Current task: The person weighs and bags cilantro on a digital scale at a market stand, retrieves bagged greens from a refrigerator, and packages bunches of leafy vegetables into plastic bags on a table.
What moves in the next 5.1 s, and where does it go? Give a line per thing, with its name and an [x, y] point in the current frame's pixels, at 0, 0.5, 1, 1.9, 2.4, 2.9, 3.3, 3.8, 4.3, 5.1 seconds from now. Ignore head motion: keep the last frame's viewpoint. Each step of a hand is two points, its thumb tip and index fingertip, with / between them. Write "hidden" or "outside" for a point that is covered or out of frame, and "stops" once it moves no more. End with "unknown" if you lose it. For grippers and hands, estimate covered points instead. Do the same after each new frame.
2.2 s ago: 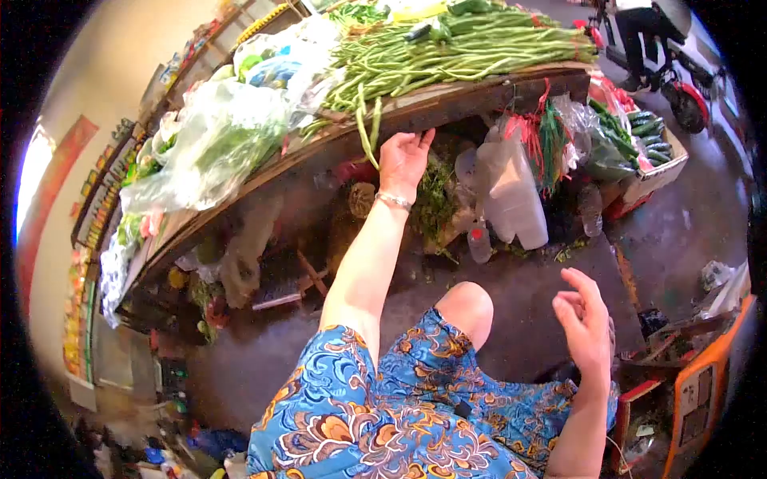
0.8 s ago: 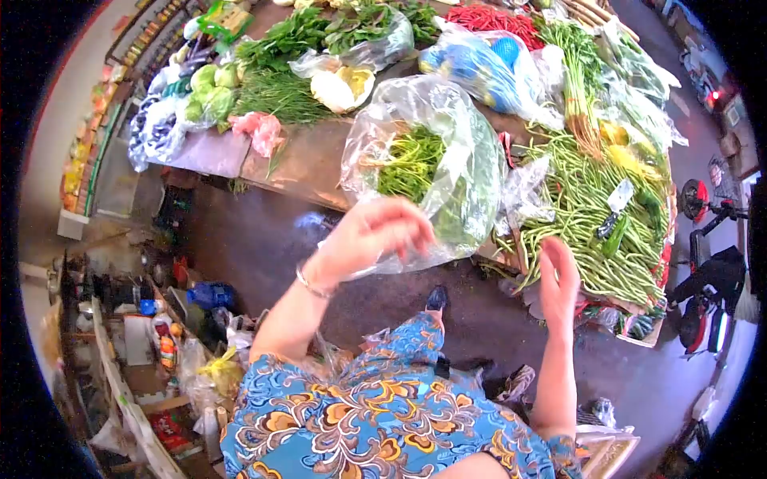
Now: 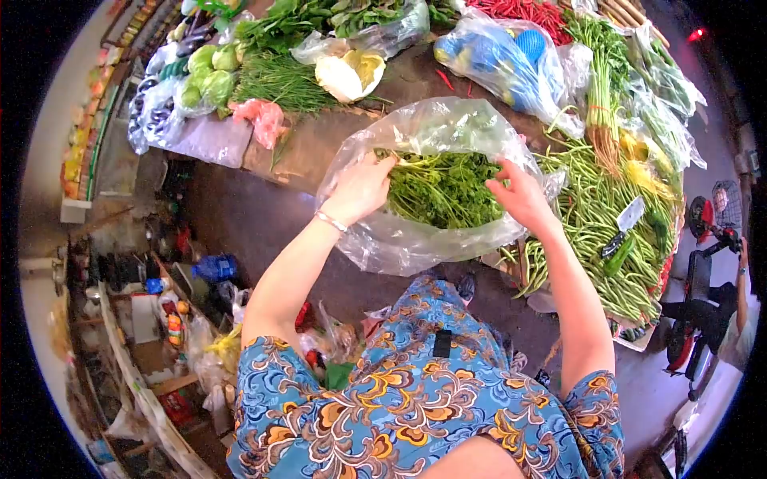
large clear plastic bag of cilantro: [434, 188] [440, 157] [437, 160] [439, 170] stops
large bunch of cilantro: hidden hidden hidden hidden hidden [454, 170] [458, 158] [491, 155] [457, 163] [462, 186]
left hand: [386, 179]/[390, 159] [410, 105]/[412, 70] [423, 144]/[429, 117] [406, 203]/[420, 192] [400, 195]/[418, 186] [402, 192]/[419, 183] [403, 186]/[422, 175] [415, 158]/[433, 176] [429, 181]/[454, 188] [450, 212]/[472, 214]
right hand: [491, 184]/[499, 165] [457, 133]/[463, 112] [420, 208]/[424, 187] [435, 138]/[432, 121] [440, 135]/[445, 125] [436, 139]/[448, 128] [467, 159]/[469, 137] [488, 146]/[496, 134] [446, 234]/[420, 198] [528, 275]/[523, 266]

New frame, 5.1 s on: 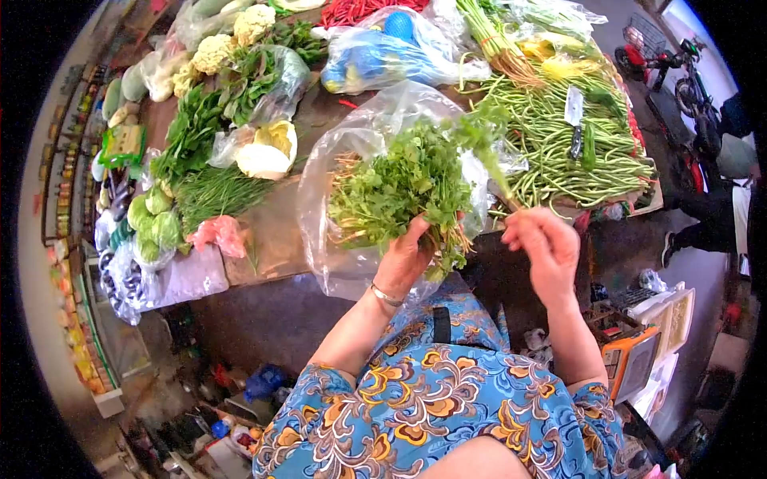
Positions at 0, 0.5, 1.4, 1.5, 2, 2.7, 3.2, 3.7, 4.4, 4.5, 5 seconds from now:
large bunch of cilantro: [419, 186] [523, 213] [597, 307] [601, 319] [638, 363] stops
left hand: [424, 216]/[443, 203] [536, 274]/[540, 258] [585, 323]/[591, 313] [591, 337]/[600, 326] [605, 351]/[607, 341] [609, 343]/[604, 335] [609, 346]/[603, 340] [606, 346]/[601, 340] [610, 346]/[605, 341] [612, 346]/[607, 341] [622, 331]/[618, 327]
right hand: [521, 225]/[513, 220] [554, 298]/[574, 266] [590, 352]/[602, 327] [589, 361]/[604, 338] [633, 372]/[636, 377] [633, 376]/[640, 388] [603, 383]/[608, 389] [603, 387]/[605, 390] [640, 380]/[644, 394] [642, 378]/[647, 390] [618, 351]/[614, 350]

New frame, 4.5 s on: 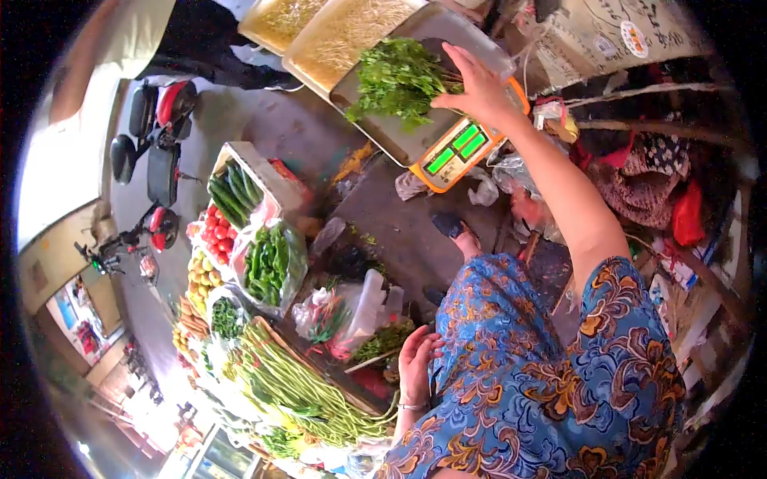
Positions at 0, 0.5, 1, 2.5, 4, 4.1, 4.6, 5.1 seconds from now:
small bunch of cilantro: hidden hidden hidden outside [372, 478] [373, 476] [349, 457] [341, 388]
small bunch of cilantro: hidden hidden hidden hidden [361, 472] [355, 471] [362, 383] [406, 96]
left hand: [428, 341]/[427, 328] [400, 375]/[400, 362] outside outside outside/[394, 473] [388, 478]/[391, 472] [375, 462]/[380, 458] [379, 407]/[390, 401]
right hand: [436, 99]/[448, 46] [429, 238]/[433, 236] [393, 382]/[391, 379] [410, 411]/[406, 409] [381, 478]/[382, 474] [375, 477]/[376, 473] [394, 402]/[393, 389] [449, 114]/[451, 99]

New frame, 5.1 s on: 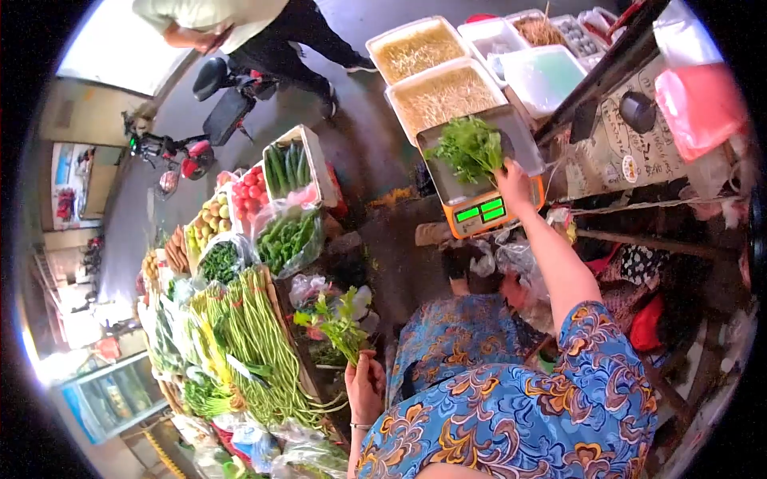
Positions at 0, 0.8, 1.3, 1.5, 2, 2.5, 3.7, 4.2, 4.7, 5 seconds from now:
large bunch of cilantro: [465, 146] [465, 146] [465, 146] [465, 146] [463, 154] [450, 174] [356, 298] [357, 291] [411, 282] [417, 291]
small bunch of cilantro: [338, 323] [355, 317] [321, 358] [325, 347] [326, 365] [282, 454] hidden hidden hidden hidden
left hand: [362, 353]/[373, 353] [355, 357]/[362, 353] [339, 388]/[343, 384] [340, 375]/[343, 379] [345, 393]/[346, 396] [304, 463]/[306, 462] [398, 335]/[397, 318] [397, 332]/[398, 338] [437, 308]/[433, 315] [439, 317]/[437, 318]
right hand: [496, 168]/[501, 160] [404, 335]/[402, 321] [340, 385]/[332, 371] [362, 359]/[354, 338] [474, 180]/[497, 145] [456, 198]/[462, 187] [413, 371]/[407, 325] [580, 249]/[579, 252] [524, 298]/[525, 301] [493, 296]/[498, 290]

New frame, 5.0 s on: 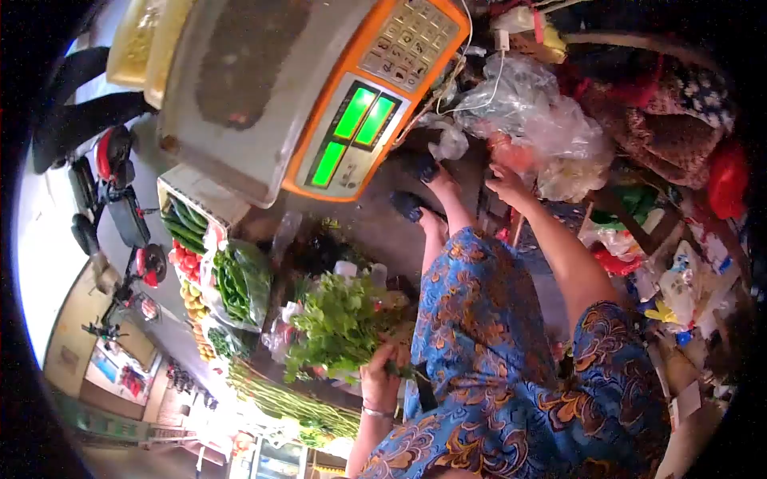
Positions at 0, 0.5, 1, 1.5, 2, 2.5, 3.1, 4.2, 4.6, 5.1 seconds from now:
large bunch of cilantro: [339, 326] [369, 305] [274, 421] hidden hidden outside hidden outside outside [322, 446]
small clear plastic bag: [446, 138] [451, 152] [458, 367] outside outside outside outside outside [332, 468] [338, 408]
left hand: [390, 346]/[389, 345] [413, 334]/[410, 336] [391, 398]/[401, 387] outside outside outside outside outside [310, 363]/[313, 363] [359, 388]/[360, 380]
right hand: [486, 183]/[489, 166] [464, 166]/[465, 168] [508, 344]/[503, 292] unknown

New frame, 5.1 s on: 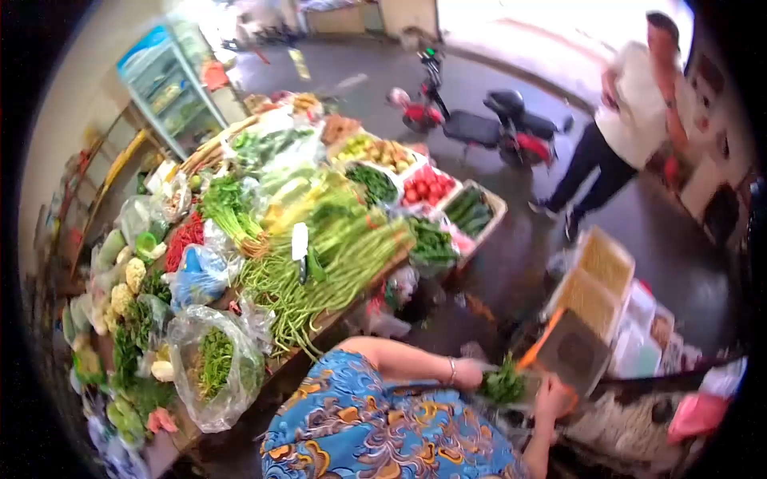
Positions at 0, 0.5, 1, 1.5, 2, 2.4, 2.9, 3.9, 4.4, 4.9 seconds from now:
large bunch of cilantro: [505, 382] [521, 377] [548, 382] [528, 402] [528, 412] [530, 407] [543, 377] [557, 208] [543, 197] [510, 143]
small clear plastic bag: [503, 387] [518, 379] [546, 384] [526, 391] [528, 409] [531, 394] [543, 375] [560, 210] [544, 196] [510, 142]
left hand: [470, 386]/[470, 385] [480, 376]/[481, 373] [512, 382]/[516, 374] [547, 408]/[563, 384] [562, 385]/[556, 393] [547, 394]/[557, 393] [540, 370]/[539, 367] [434, 295]/[436, 295] [428, 289]/[429, 290] [425, 301]/[425, 302]
right hand: [547, 378]/[546, 380] [555, 385]/[556, 384] [587, 394]/[591, 388] [558, 393]/[579, 361] [558, 400]/[565, 392] [567, 396]/[569, 376] [584, 375]/[586, 373] [584, 203]/[585, 207] [575, 181]/[577, 187] [528, 272]/[527, 269]

